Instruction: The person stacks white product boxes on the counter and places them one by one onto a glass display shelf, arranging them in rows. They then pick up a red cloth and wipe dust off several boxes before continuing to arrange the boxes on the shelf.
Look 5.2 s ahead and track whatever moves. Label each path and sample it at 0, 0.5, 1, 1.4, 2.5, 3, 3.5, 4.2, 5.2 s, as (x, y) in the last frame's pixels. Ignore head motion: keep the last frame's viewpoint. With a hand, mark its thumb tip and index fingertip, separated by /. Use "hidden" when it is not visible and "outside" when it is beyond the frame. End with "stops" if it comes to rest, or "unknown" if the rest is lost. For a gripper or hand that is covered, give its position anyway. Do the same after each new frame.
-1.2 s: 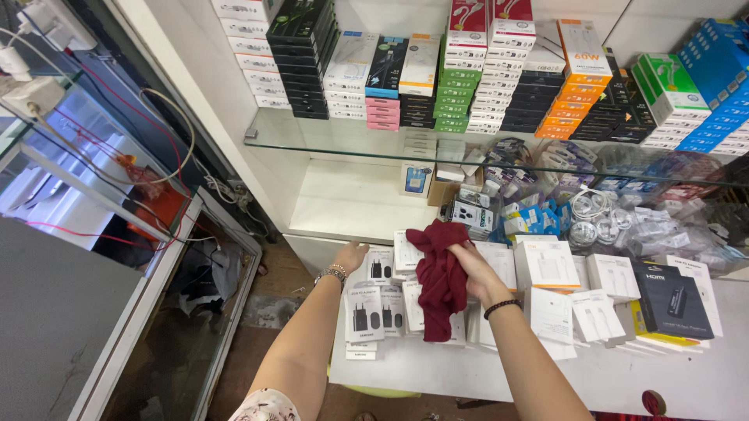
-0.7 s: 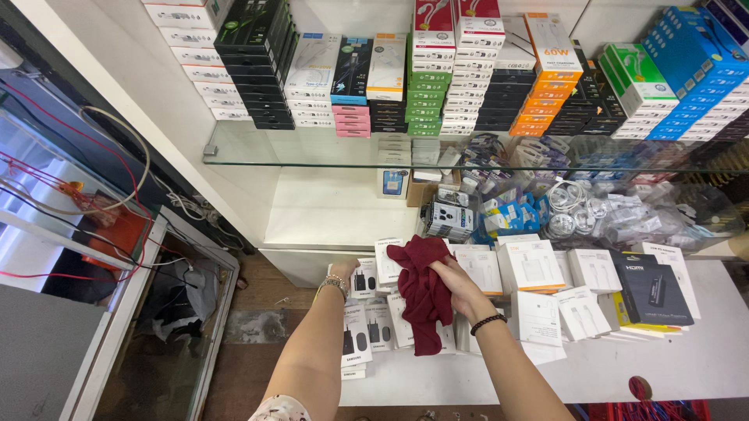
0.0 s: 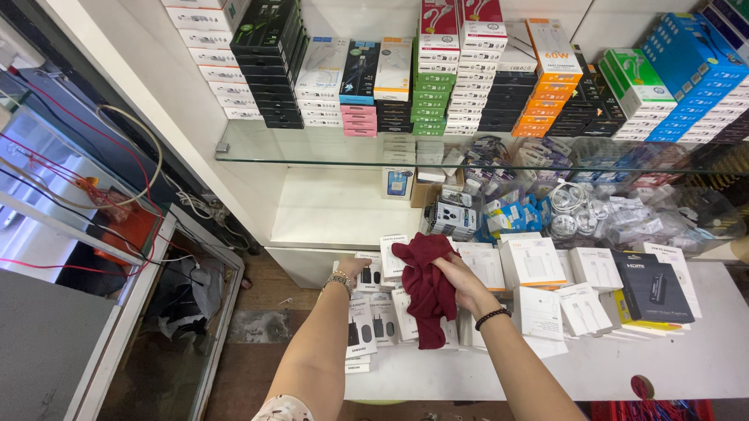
dark red cloth: (427, 284) (429, 246) (454, 254) (456, 258) (435, 272) (445, 275) stops
stack of white charger boxes: (369, 272) (376, 232) (407, 260) (431, 259) (344, 301) (343, 307) (348, 294) (352, 317) (306, 234)
left hand: (379, 256)/(373, 264) (361, 219)/(375, 223) (412, 260)/(401, 241) (427, 271)/(422, 246) (345, 288)/(325, 276) (336, 282)/(351, 292) (340, 289)/(337, 274) (355, 347)/(326, 292) (298, 234)/(309, 233)
right hand: (431, 256)/(426, 255) (429, 233)/(424, 227) (449, 237)/(445, 230) (452, 236)/(449, 227) (434, 254)/(443, 226) (360, 291)/(359, 295) (347, 314)/(349, 286) (361, 343)/(369, 291) (322, 237)/(335, 236)

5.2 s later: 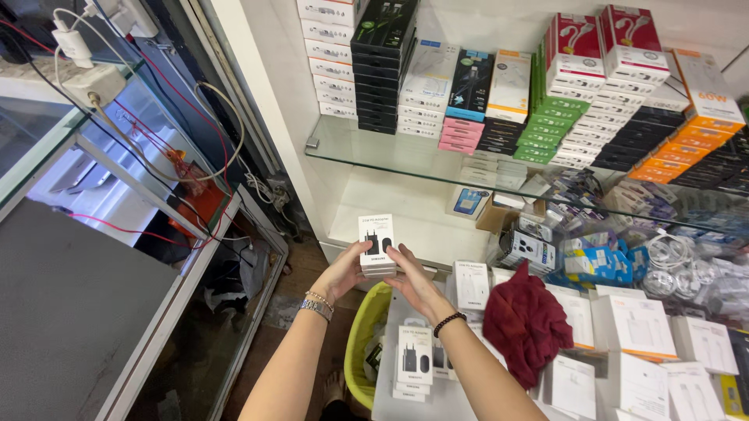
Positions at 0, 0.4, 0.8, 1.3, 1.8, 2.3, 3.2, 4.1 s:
stack of white charger boxes: (377, 244) (368, 220) (367, 207) (396, 181) stops
stack of white charger boxes: (414, 357) (414, 357) (414, 357) (414, 357) (414, 357) (414, 357) (418, 365) (423, 292)
left hand: (368, 243)/(375, 242) (353, 215)/(356, 223) (354, 218)/(356, 222) (378, 204)/(374, 203) (386, 215)/(387, 214) (433, 251)/(435, 248) (411, 324)/(401, 332) (381, 284)/(384, 284)
right hand: (393, 251)/(399, 249) (375, 225)/(372, 232) (372, 205)/(372, 211) (401, 183)/(399, 190) (406, 188)/(407, 192) (440, 242)/(440, 235) (409, 333)/(428, 326) (407, 299)/(432, 271)

